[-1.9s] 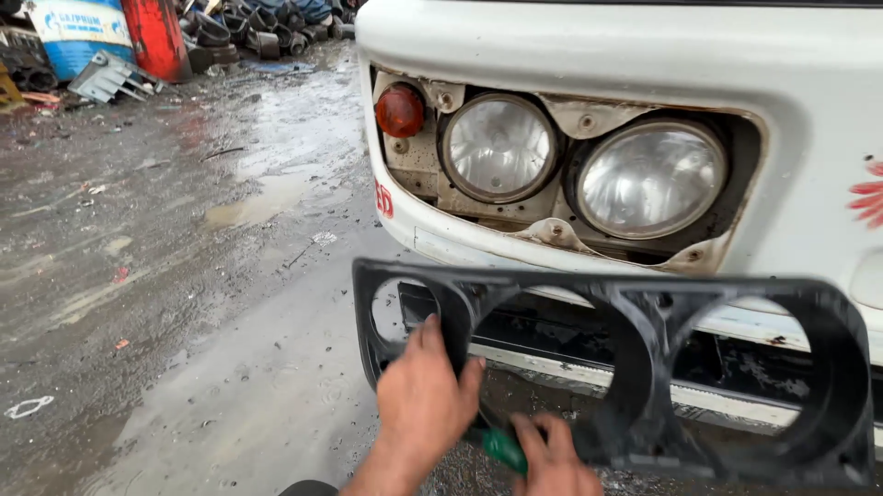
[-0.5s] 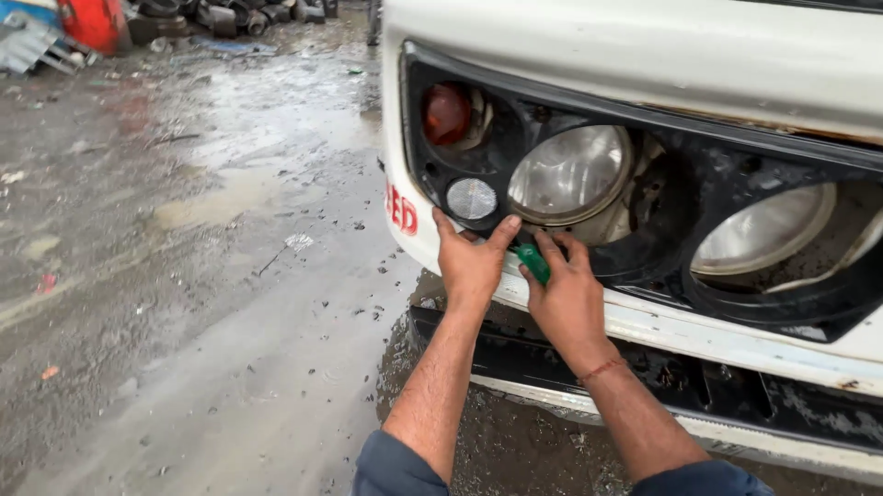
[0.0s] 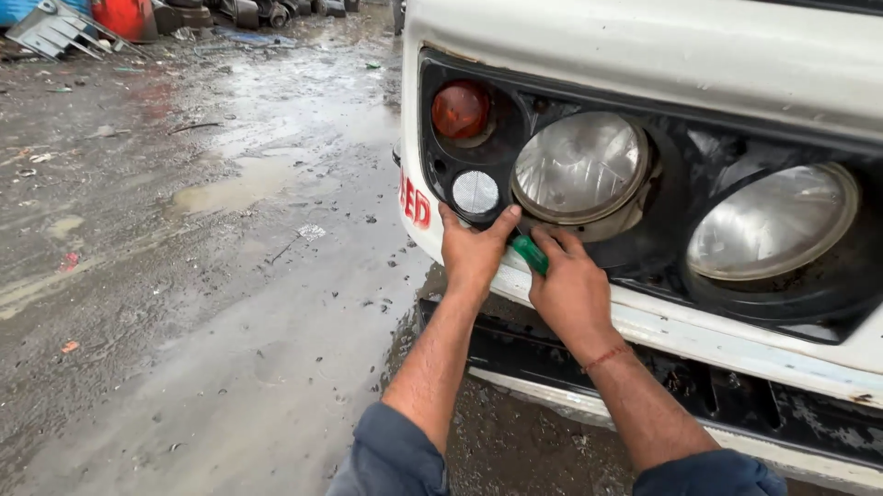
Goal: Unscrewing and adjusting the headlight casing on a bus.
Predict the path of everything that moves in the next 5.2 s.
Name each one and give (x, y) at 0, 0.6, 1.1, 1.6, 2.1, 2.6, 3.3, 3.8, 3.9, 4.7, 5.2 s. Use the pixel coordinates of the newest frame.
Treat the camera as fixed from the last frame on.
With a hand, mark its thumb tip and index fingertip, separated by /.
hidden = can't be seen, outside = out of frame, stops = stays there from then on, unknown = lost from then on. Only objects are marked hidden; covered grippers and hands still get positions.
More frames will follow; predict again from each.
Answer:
black plastic headlight casing: (646, 197) (633, 203) (627, 186) (598, 188) (582, 189) (604, 192) (589, 190) (599, 187) (602, 185) (598, 187) (570, 190)
green-handled screwdriver with yellow shaft: (531, 255) (553, 316) (424, 324) (377, 277) (418, 269) (400, 265) (380, 272) (379, 253) (380, 246) (367, 255) (352, 251)
left hand: (518, 215)/(441, 212) (515, 215)/(437, 210) (519, 213)/(439, 202) (522, 216)/(452, 202) (506, 209)/(444, 193) (522, 218)/(455, 209) (516, 217)/(439, 203) (520, 214)/(466, 230) (523, 215)/(470, 236) (528, 222)/(463, 241) (489, 223)/(462, 219)
right hand: (538, 272)/(539, 233) (537, 329)/(548, 319) (390, 437)/(378, 393) (373, 386)/(351, 354) (422, 358)/(407, 336) (400, 353)/(375, 335) (388, 368)/(345, 373) (388, 338)/(349, 339) (383, 325)/(347, 323) (371, 333)/(331, 323) (353, 314)/(319, 307)

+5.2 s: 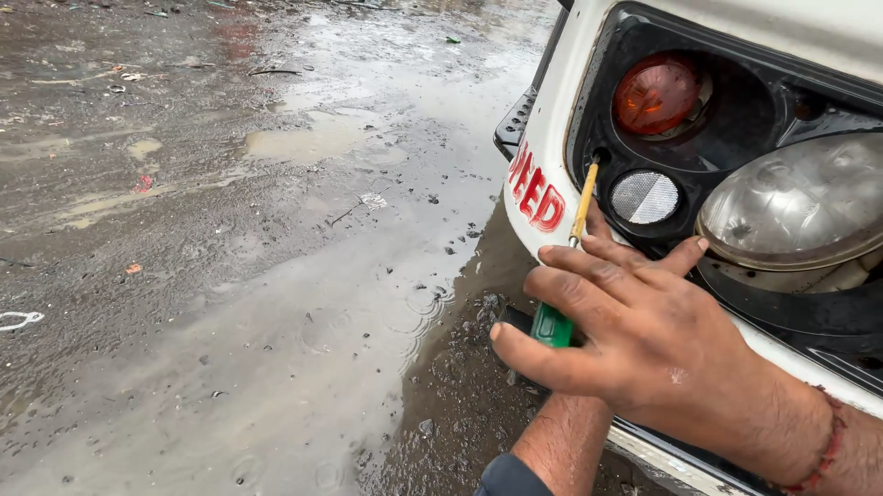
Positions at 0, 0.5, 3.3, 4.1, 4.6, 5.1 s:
black plastic headlight casing: (835, 223) (840, 229) (801, 278) (818, 235) (857, 237) (842, 218)
green-handled screwdriver with yellow shaft: (571, 251) (603, 238) (551, 262) (591, 206) (604, 198) (581, 192)
left hand: (694, 241)/(624, 224) (649, 261)/(657, 255) (647, 218)/(566, 178) (642, 230)/(553, 173) (666, 227)/(569, 178) (687, 235)/(589, 177)
right hand: (550, 333)/(515, 316) (576, 302)/(544, 291) (541, 369)/(538, 336) (522, 288)/(505, 290) (539, 270)/(525, 265) (531, 283)/(510, 264)

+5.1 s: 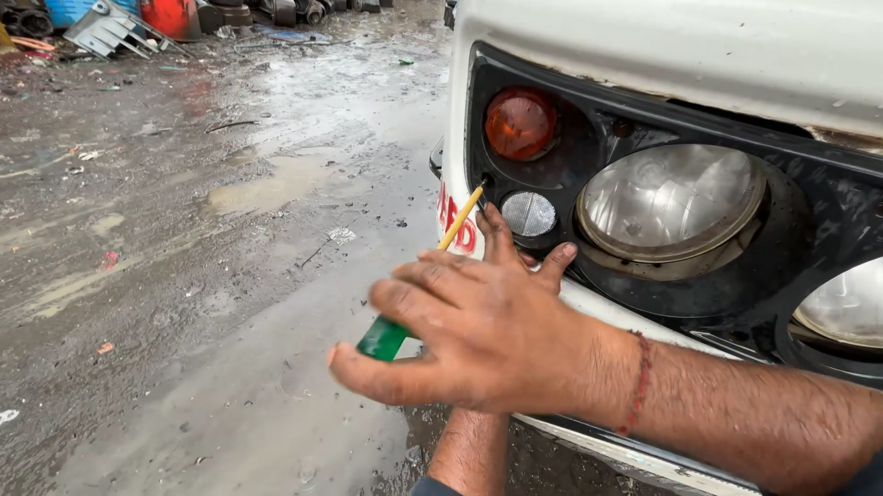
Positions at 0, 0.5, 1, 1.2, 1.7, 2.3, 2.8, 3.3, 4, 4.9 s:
black plastic headlight casing: (738, 227) (710, 216) (653, 222) (643, 221) (644, 225) (657, 222) (706, 213) (749, 231) (739, 243) (725, 244)
green-handled screwdriver with yellow shaft: (432, 262) (431, 314) (501, 321) (503, 313) (504, 313) (462, 299) (438, 286) (407, 280) (419, 295) (395, 307)
left hand: (600, 260)/(501, 212) (593, 252)/(496, 214) (593, 246)/(497, 205) (594, 246)/(498, 202) (597, 245)/(497, 202) (571, 243)/(498, 203) (552, 228)/(553, 220) (627, 238)/(589, 214) (549, 246)/(470, 203) (563, 234)/(471, 220)
right hand: (397, 365)/(348, 361) (428, 428)/(366, 441) (503, 458)/(486, 388) (509, 450)/(490, 392) (505, 427)/(501, 361) (491, 418)/(446, 358) (469, 392)/(392, 399) (393, 390)/(327, 393) (389, 433)/(342, 417) (339, 481)/(297, 441)

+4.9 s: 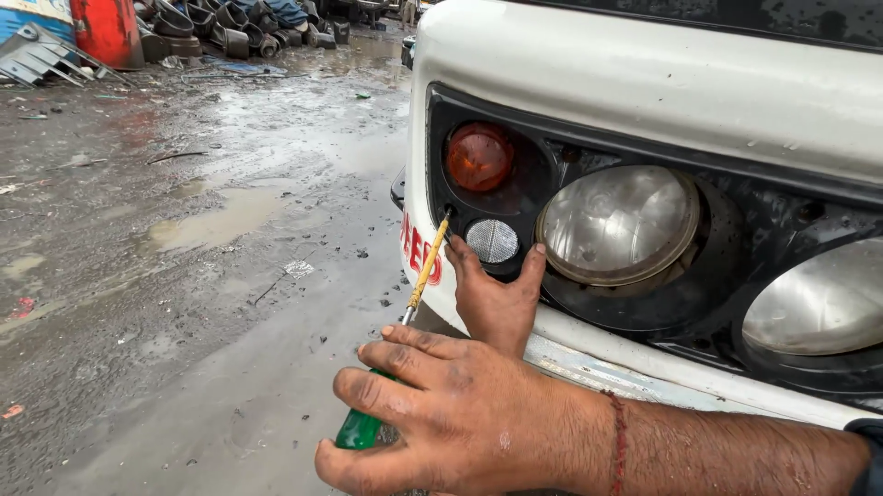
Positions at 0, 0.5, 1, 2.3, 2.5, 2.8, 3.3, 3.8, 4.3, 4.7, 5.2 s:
green-handled screwdriver with yellow shaft: (406, 320) (415, 309) (422, 312) (412, 307) (415, 311) (423, 309) (439, 312) (435, 314) (428, 320) (438, 324) (424, 316)
right hand: (363, 495)/(322, 456) outside/(342, 442) (377, 423)/(336, 427) (354, 457)/(336, 415) (361, 487)/(329, 421) (370, 468)/(349, 422) (385, 476)/(359, 433) (375, 475)/(378, 427) (356, 470)/(360, 415) (365, 464)/(364, 423) (360, 463)/(346, 412)

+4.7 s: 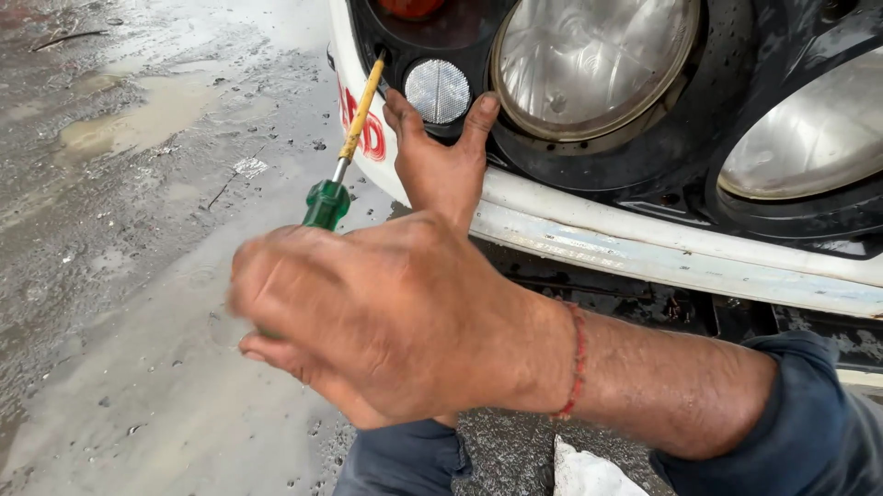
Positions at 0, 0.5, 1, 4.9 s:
green-handled screwdriver with yellow shaft: (338, 174) (321, 167) (323, 163) (336, 173)
right hand: (255, 353)/(241, 306) (255, 353)/(221, 296) (264, 352)/(221, 300) (281, 386)/(250, 334)

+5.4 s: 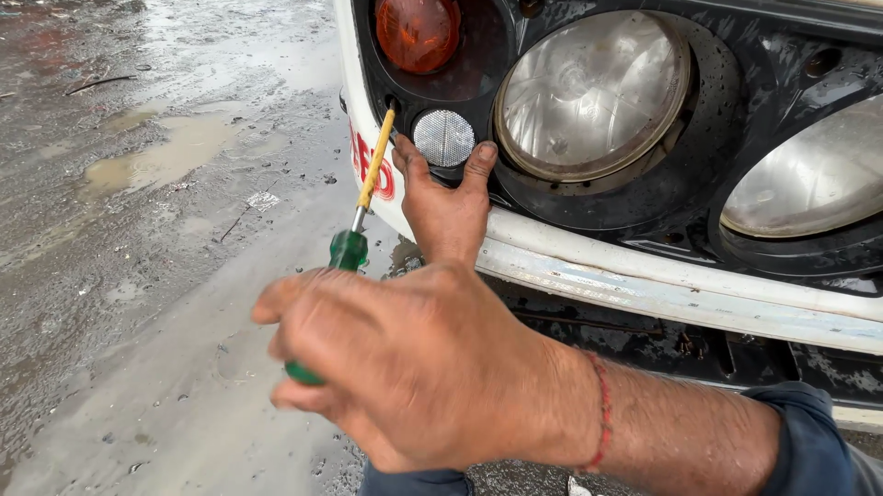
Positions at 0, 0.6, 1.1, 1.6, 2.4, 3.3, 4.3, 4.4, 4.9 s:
right hand: (283, 414)/(280, 354) (294, 402)/(263, 358) (285, 409)/(261, 355) (287, 424)/(269, 368) (303, 437)/(278, 373) (307, 421)/(276, 374) (279, 413)/(266, 359) (274, 425)/(265, 360) (303, 420)/(279, 353)

